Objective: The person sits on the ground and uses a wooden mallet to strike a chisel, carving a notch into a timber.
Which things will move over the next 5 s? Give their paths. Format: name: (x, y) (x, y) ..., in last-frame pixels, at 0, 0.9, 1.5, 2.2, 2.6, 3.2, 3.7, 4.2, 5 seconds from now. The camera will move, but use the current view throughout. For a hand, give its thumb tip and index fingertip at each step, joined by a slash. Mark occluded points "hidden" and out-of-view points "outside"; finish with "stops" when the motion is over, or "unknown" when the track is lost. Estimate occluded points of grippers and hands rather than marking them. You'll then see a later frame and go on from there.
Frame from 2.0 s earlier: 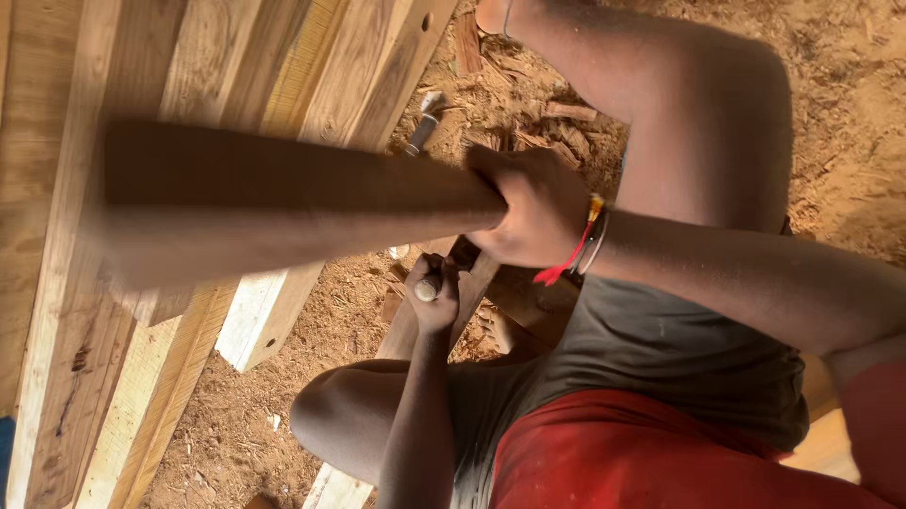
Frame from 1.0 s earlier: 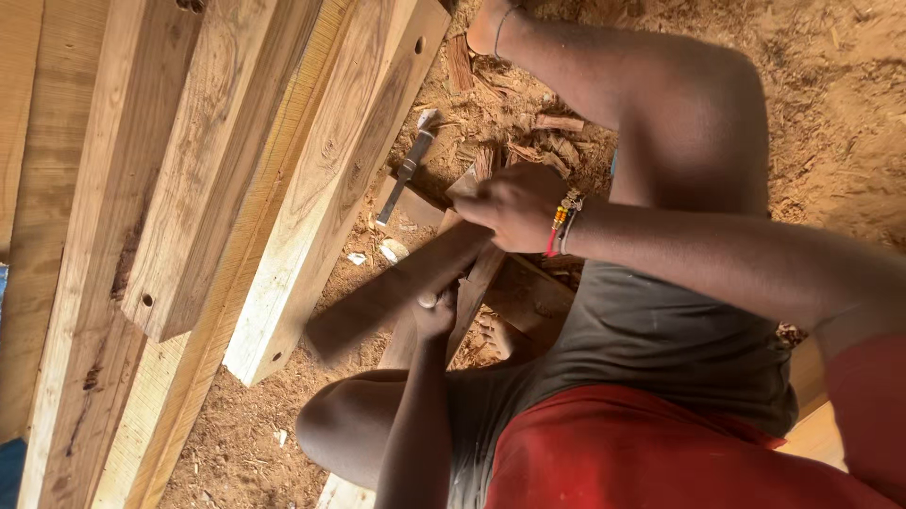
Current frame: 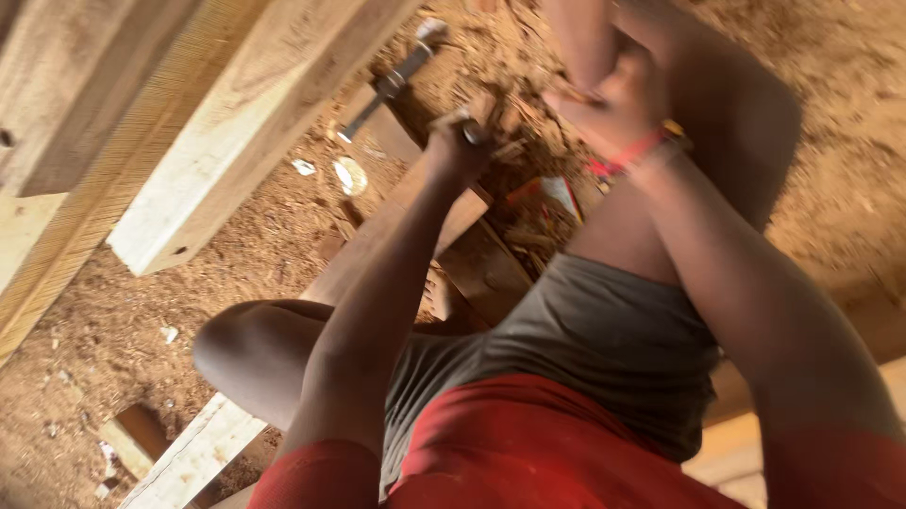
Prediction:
wooden mallet: (587, 42) (557, 24) (336, 184) (362, 92) (496, 118) (339, 192) (348, 214) (358, 207) (281, 201)
chisel with round wooden handle: (471, 134) (342, 218) (357, 248) (325, 211) (345, 189) hidden hidden hidden (365, 234)
left hand: (490, 131)/(476, 130) (382, 204)/(378, 212) (390, 221)/(382, 227) (367, 201)/(361, 202) (382, 175)/(372, 191) (411, 198)/(398, 206) (405, 213)/(395, 219) stops
right hand: (543, 92)/(570, 92) (499, 107)/(519, 79) (421, 168)/(433, 134) (428, 184)/(446, 142) (480, 166)/(490, 171) (416, 171)/(404, 136) (428, 180)/(428, 144) (415, 170)/(416, 138) (402, 154)/(415, 113)

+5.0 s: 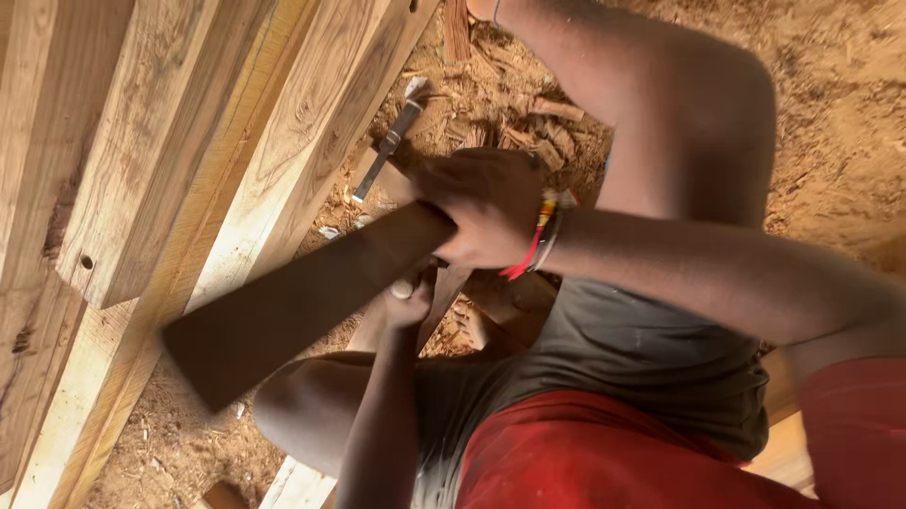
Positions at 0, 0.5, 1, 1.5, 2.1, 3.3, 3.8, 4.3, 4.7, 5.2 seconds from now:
wooden mallet: (326, 290) (406, 242) (404, 267) (412, 271) (362, 263) (430, 284) (474, 72) (518, 54) (539, 73) (514, 87)
chisel with round wooden handle: (402, 290) (418, 293) (416, 296) (414, 298) (409, 283) hidden (446, 256) (435, 216) (376, 262) (361, 244)
left hand: (431, 266)/(429, 266) (440, 274)/(439, 273) (436, 269)/(430, 260) (438, 284)/(428, 267) (443, 273)/(436, 262) (431, 285)/(435, 278) (476, 238)/(471, 231) (446, 193)/(434, 193) (407, 245)/(386, 244) (386, 222)/(381, 221)
right hand: (421, 224)/(426, 190) (473, 214)/(464, 190) (455, 225)/(444, 209) (458, 238)/(445, 212) (447, 234)/(434, 218) (476, 225)/(465, 220) (486, 151)/(509, 115) (521, 156)/(523, 139) (533, 130)/(536, 134) (521, 164)/(531, 159)

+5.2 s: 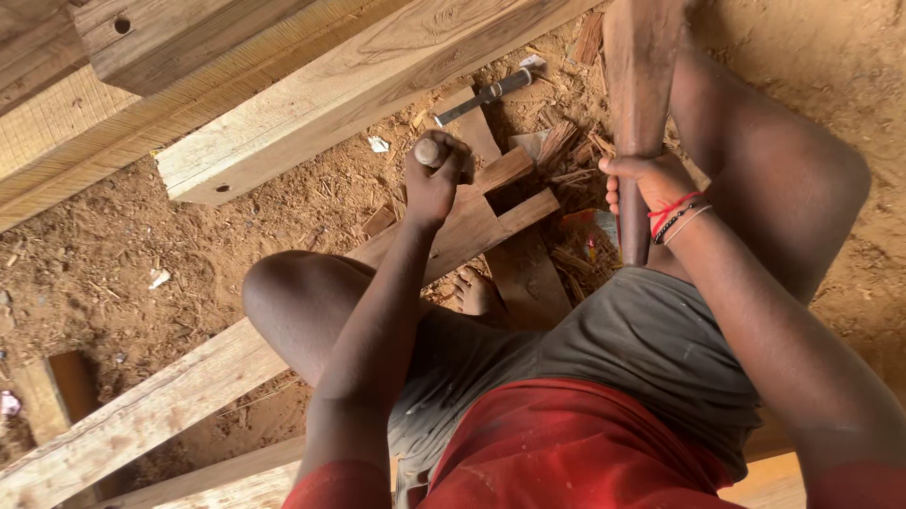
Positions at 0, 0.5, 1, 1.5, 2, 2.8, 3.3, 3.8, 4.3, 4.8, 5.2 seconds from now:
wooden mallet: (640, 99) (617, 90) (718, 75) (725, 15) (523, 172) (581, 86) (524, 143) (522, 160) (533, 165) (563, 106) (736, 93)
chisel with round wooden handle: (429, 153) (472, 131) (477, 145) (458, 137) (472, 145) (492, 156) hidden hidden hidden (483, 136) (518, 133)
left hand: (465, 147)/(461, 143) (507, 140)/(494, 140) (510, 144)/(493, 152) (494, 140)/(494, 134) (508, 166)/(503, 163) (511, 159)/(504, 157) (498, 169)/(502, 161) (504, 177)/(509, 163) (511, 153)/(515, 130) (511, 146)/(498, 147) (534, 149)/(521, 140)
right hand: (604, 165)/(610, 167) (590, 182)/(605, 172) (601, 153)/(628, 147) (567, 148)/(589, 136) (590, 171)/(589, 153) (582, 153)/(602, 137) (578, 174)/(594, 151) (581, 185)/(588, 157) (591, 183)/(608, 161) (584, 164)/(614, 142) (605, 155)/(644, 140)

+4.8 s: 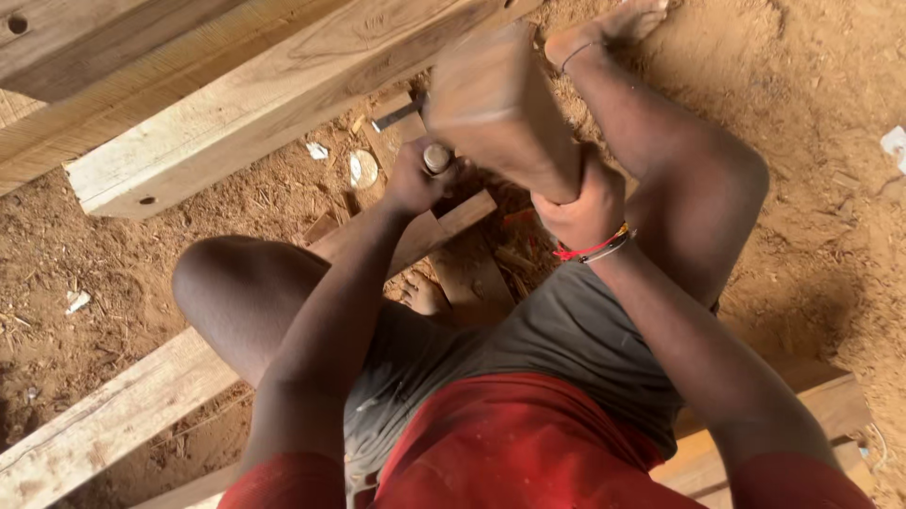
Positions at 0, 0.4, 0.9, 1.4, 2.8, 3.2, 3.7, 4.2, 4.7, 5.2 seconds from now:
wooden mallet: (512, 127) (664, 115) (604, 105) (576, 111) (721, 167) (485, 185) (502, 173) (485, 171) (543, 156) (584, 183)
chisel with round wooden handle: (437, 158) (471, 155) (472, 174) (457, 176) (451, 177) (447, 180) (442, 184) stops
left hand: (464, 168)/(453, 169) (487, 170)/(474, 162) (479, 177)/(474, 169) (470, 179)/(466, 174) (482, 187)/(470, 188) (473, 195)/(472, 188) (460, 193)/(468, 186) (473, 206)/(475, 190) (461, 198)/(467, 190) (473, 200)/(461, 202)
right hand: (535, 181)/(561, 161) (553, 173)/(588, 158) (547, 179)/(578, 153) (533, 181)/(574, 147) (628, 160)/(678, 143) (545, 204)/(558, 192) (557, 213)/(570, 186) (532, 222)/(551, 198) (542, 224)/(578, 209) (547, 221)/(581, 193)

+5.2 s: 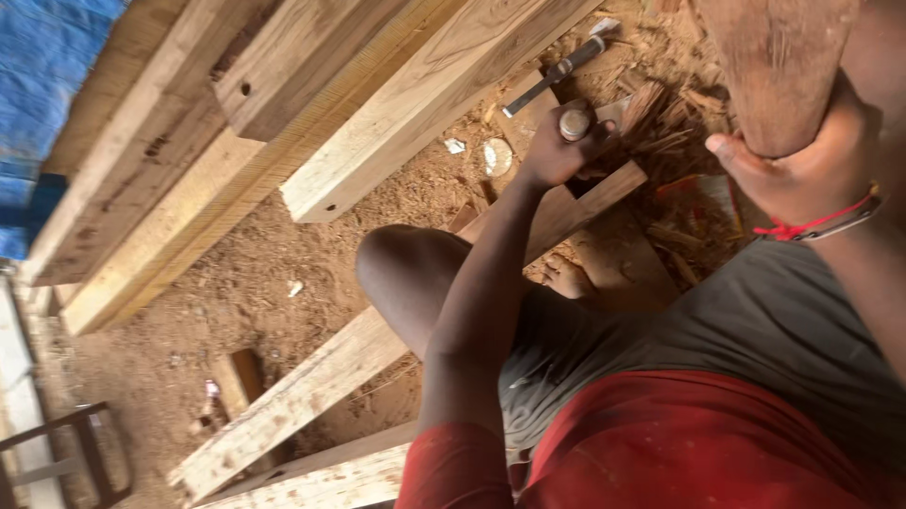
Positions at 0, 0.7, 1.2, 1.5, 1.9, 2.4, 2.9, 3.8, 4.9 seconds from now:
wooden mallet: (776, 71) (849, 27) (636, 105) (671, 30) (731, 23) (724, 23) outside (594, 92) (592, 135)
chisel with round wooden handle: (573, 126) (600, 107) (592, 106) (587, 105) (590, 106) (569, 130) (571, 137) (554, 150) hidden
left hand: (610, 131)/(595, 136) (637, 107)/(614, 117) (599, 144)/(602, 140) (607, 118)/(602, 111) (609, 117)/(597, 117) (581, 137)/(580, 134) (594, 145)/(588, 142) (556, 153)/(555, 145) (556, 150)/(563, 126)
right hand: (719, 136)/(771, 86) (727, 111)/(757, 113) (720, 138)/(735, 98) (699, 124)/(750, 83) (712, 114)/(773, 70) (700, 108)/(751, 73) (698, 109)/(732, 91) (646, 145)/(679, 116) (661, 135)/(664, 114)

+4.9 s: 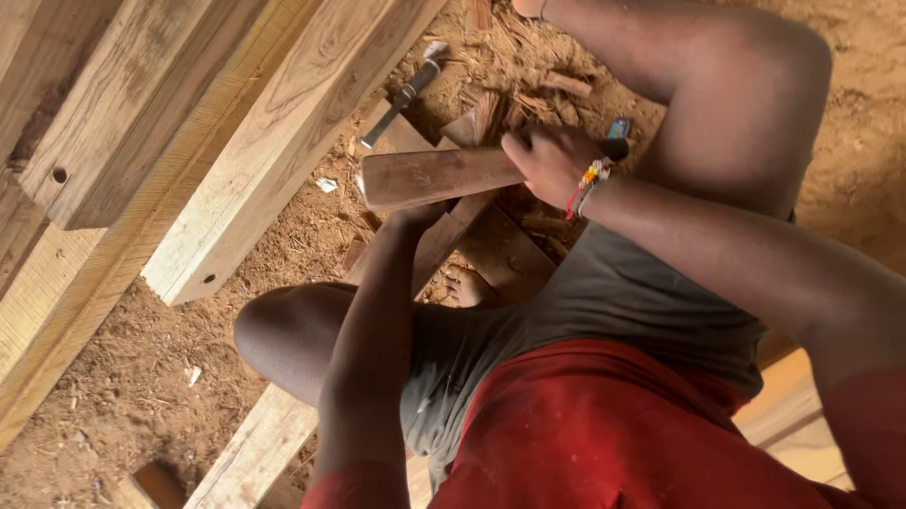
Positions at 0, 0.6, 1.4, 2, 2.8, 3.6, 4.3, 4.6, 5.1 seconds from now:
wooden mallet: (460, 174) (461, 162) (444, 119) (452, 131) (436, 158) (443, 209) (419, 168) (463, 182) (447, 177)
chisel with round wooden handle: hidden hidden (428, 182) (430, 184) hidden hidden (426, 200) hidden hidden
left hand: (447, 185)/(446, 163) (456, 181)/(454, 170) (450, 178)/(447, 163) (445, 176)/(439, 182) (425, 166)/(428, 164) (447, 179)/(449, 168) (442, 184)/(445, 171) (454, 178)/(455, 163) (443, 180)/(442, 162)
right hand: (519, 165)/(514, 148) (517, 178)/(525, 153) (500, 150)/(532, 129) (509, 157)/(530, 131) (492, 154)/(520, 129) (515, 164)/(499, 149) (498, 161)/(514, 147) (504, 159)/(495, 131) (502, 150)/(508, 128)

